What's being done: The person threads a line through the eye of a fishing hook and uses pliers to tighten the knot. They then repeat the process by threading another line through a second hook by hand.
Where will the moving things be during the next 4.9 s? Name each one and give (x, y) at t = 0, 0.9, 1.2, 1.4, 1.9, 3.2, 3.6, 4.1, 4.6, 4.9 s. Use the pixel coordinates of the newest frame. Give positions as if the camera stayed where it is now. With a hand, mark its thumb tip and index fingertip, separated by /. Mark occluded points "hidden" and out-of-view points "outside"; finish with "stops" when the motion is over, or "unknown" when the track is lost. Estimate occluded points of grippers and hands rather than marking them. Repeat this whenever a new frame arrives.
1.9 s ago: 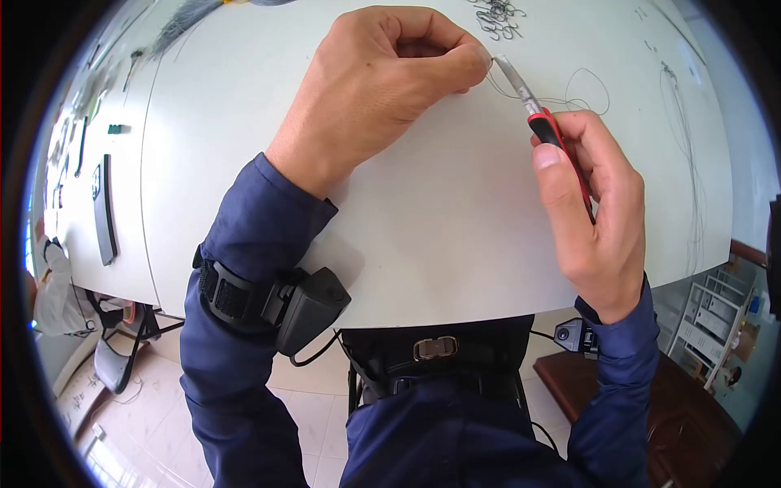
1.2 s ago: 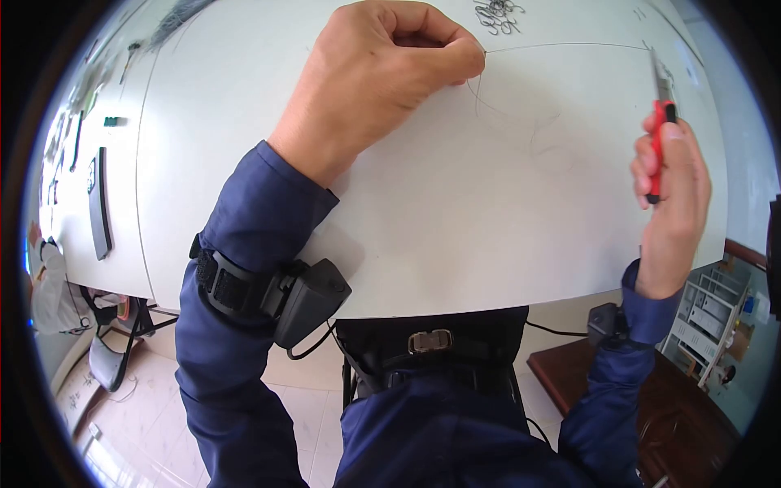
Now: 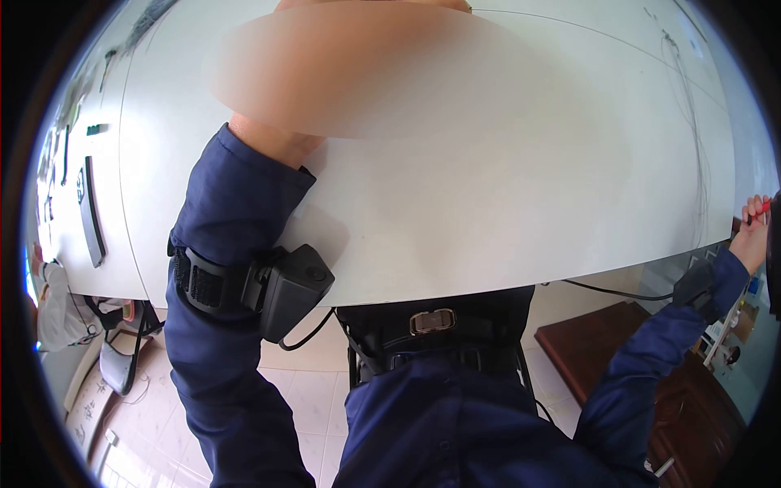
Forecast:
red and black pliers: (764, 210) (705, 63) outside outside outside outside outside outside outside outside
thin grey fishing line strand: (635, 46) (635, 55) (709, 132) (695, 121) (681, 89) (684, 95) (682, 89) (683, 73) (701, 88) (696, 87)
left hand: (471, 2)/(462, 18) outside/(477, 1) outside/(479, 8) outside/(481, 8) outside/(479, 6) outside outside outside outside outside
right hand: (765, 203)/(761, 198) (717, 78)/(688, 59) outside outside outside outside outside outside outside outside

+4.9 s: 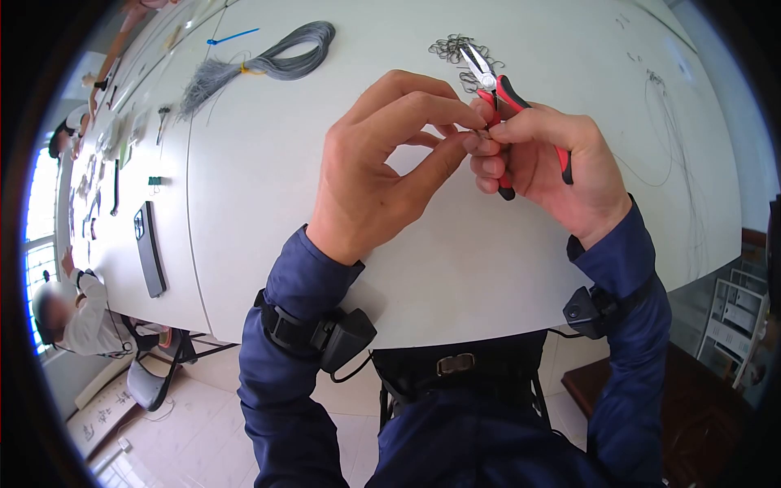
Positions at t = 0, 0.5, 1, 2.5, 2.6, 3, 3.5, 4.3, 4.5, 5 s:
red and black pliers: (498, 93) (493, 98) (477, 118) (460, 127) stops
small metal fishing hook: (482, 132) (484, 138) (411, 80) (413, 84) (413, 85) (415, 82) (419, 81) stops
thin grey fishing line strand: (628, 168) (627, 170) (600, 155) (578, 145) stops
left hand: (458, 137)/(471, 119) (464, 147)/(468, 133) (404, 94)/(398, 87) stops
right hand: (506, 121)/(484, 121) (502, 125)/(482, 127) (477, 123)/(476, 160) (459, 144)/(474, 166) (458, 145)/(473, 167) (460, 141)/(473, 172) (457, 144)/(467, 167) (462, 139)/(470, 167) (462, 140)/(470, 168) (459, 141)/(475, 171)

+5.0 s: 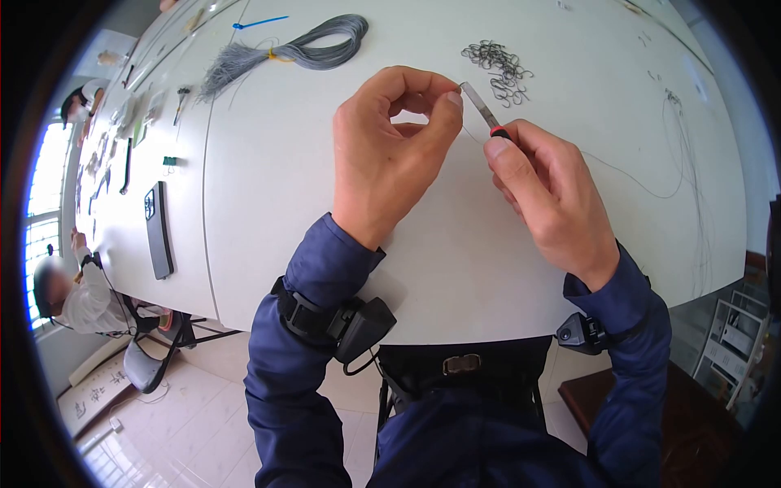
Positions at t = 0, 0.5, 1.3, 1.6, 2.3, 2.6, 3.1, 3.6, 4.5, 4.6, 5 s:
red and black pliers: (498, 132) (495, 134) (545, 98) (533, 111) (541, 108) (542, 115) (501, 137) (505, 136) stops
small metal fishing hook: (461, 87) (459, 87) (508, 119) (512, 141) (495, 121) (464, 97) (461, 94) (461, 98) stops
thin grey fishing line strand: (600, 160) (595, 157) (632, 173) (640, 181) (636, 183) (500, 121) (609, 173) stops
left hand: (452, 96)/(445, 90) (453, 95)/(448, 95) (486, 121)/(492, 118) (488, 142)/(507, 125) (483, 129)/(483, 114) (452, 104)/(448, 93) (449, 103)/(446, 95) (454, 108)/(447, 103) (462, 110)/(454, 105) (458, 111)/(451, 108) (457, 112)/(452, 112)
right hand: (493, 146)/(503, 176) (492, 147)/(499, 173) (527, 114)/(514, 135) (531, 124)/(519, 151) (527, 126)/(518, 149) (547, 119)/(521, 167) (498, 146)/(498, 193) (503, 146)/(508, 195) stops

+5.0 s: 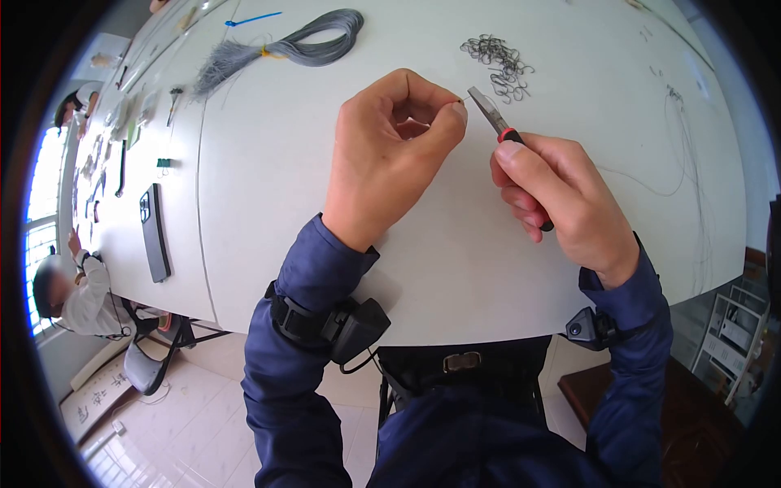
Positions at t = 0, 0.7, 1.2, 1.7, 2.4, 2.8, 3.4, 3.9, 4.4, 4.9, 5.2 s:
red and black pliers: (509, 135) (542, 103) (539, 104) (512, 137) (502, 137) (503, 136) (535, 103) (530, 113) (510, 132) (539, 165) (501, 126)
small metal fishing hook: (463, 100) (505, 128) (506, 133) (460, 90) (463, 94) (462, 91) (503, 120) (504, 136) (456, 82) (414, 59) (449, 73)
thin grey fishing line strand: (610, 170) (635, 179) (632, 178) (622, 175) (606, 169) (610, 170) (628, 175) (637, 181) (620, 170) (524, 118) (617, 171)
left hand: (456, 109)/(451, 109) (496, 138)/(490, 128) (496, 140)/(491, 124) (450, 97)/(444, 93) (457, 102)/(450, 97) (455, 102)/(451, 101) (484, 114)/(498, 111) (477, 136)/(495, 118) (450, 92)/(445, 97) (408, 71)/(417, 78) (434, 79)/(450, 89)
right hand: (504, 150)/(509, 198) (521, 121)/(516, 134) (520, 122)/(511, 145) (525, 130)/(507, 184) (500, 146)/(502, 196) (499, 144)/(499, 188) (520, 121)/(501, 140) (529, 128)/(515, 164) (508, 141)/(507, 179) (543, 157)/(528, 197) (500, 144)/(507, 163)

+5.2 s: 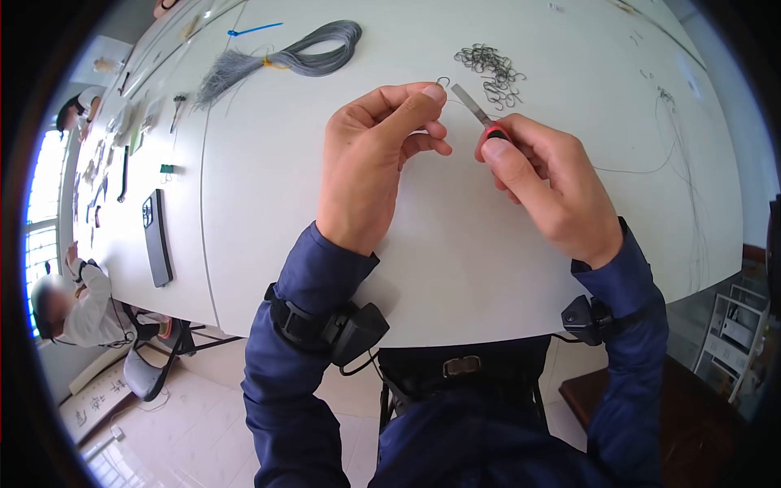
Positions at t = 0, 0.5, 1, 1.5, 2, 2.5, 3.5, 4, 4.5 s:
red and black pliers: (493, 132) (492, 133) (492, 134) (492, 134) (491, 134) (494, 136) (494, 134) (492, 140) (525, 109)
small metal fishing hook: (443, 82) (455, 89) (456, 89) (458, 89) (457, 90) (458, 91) (456, 90) (455, 97) (496, 133)
thin grey fishing line strand: (605, 170) (601, 169) (598, 169) (596, 169) (598, 170) (595, 170) (598, 170) (597, 171) (623, 171)
left hand: (429, 88)/(444, 97) (440, 96)/(454, 105) (441, 95)/(453, 108) (441, 95)/(454, 106) (438, 94)/(453, 106) (441, 97)/(456, 105) (437, 96)/(459, 104) (437, 100)/(460, 108) (483, 132)/(485, 140)
right hand: (492, 148)/(499, 167) (491, 147)/(499, 171) (491, 147)/(503, 173) (492, 146)/(494, 168) (490, 147)/(492, 170) (490, 147)/(497, 172) (492, 142)/(486, 174) (491, 153)/(487, 182) (509, 128)/(504, 140)

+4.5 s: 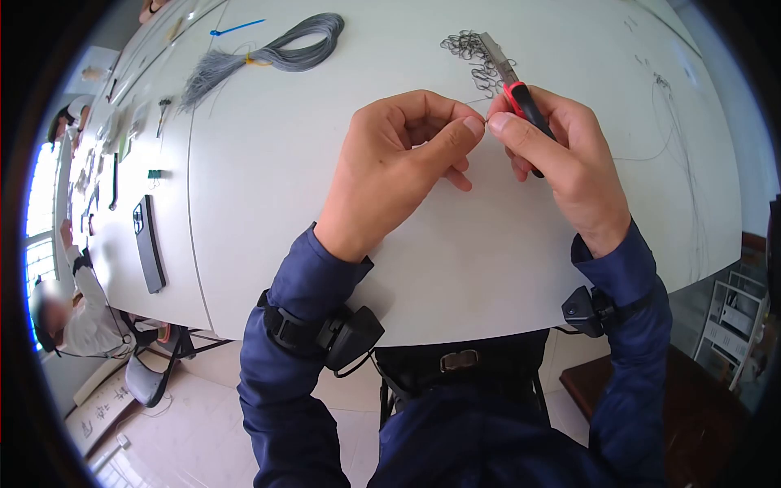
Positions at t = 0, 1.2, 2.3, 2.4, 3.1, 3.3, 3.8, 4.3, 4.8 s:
red and black pliers: (516, 94) (512, 98) (516, 93) (523, 86) (522, 93) (520, 93) (516, 92) (551, 61) (566, 58)
small metal fishing hook: (486, 121) (482, 124) (481, 119) (484, 111) (489, 123) (488, 125) (483, 127) (471, 110) (465, 106)
thin grey fishing line strand: (622, 159) (619, 157) (621, 156) (622, 155) (623, 156) (621, 155) (620, 155) (651, 157) (579, 150)
left hand: (471, 120)/(475, 128) (469, 129)/(473, 133) (464, 124)/(469, 132) (467, 124)/(467, 128) (464, 140)/(465, 121) (462, 141)/(465, 127) (464, 143)/(465, 131) (460, 130)/(455, 121) (456, 120)/(449, 117)
right hand: (499, 115)/(495, 128) (494, 124)/(499, 134) (496, 120)/(498, 123) (499, 113)/(500, 121) (500, 118)/(501, 133) (499, 119)/(499, 134) (496, 120)/(493, 135) (542, 74)/(529, 87) (561, 63)/(572, 56)

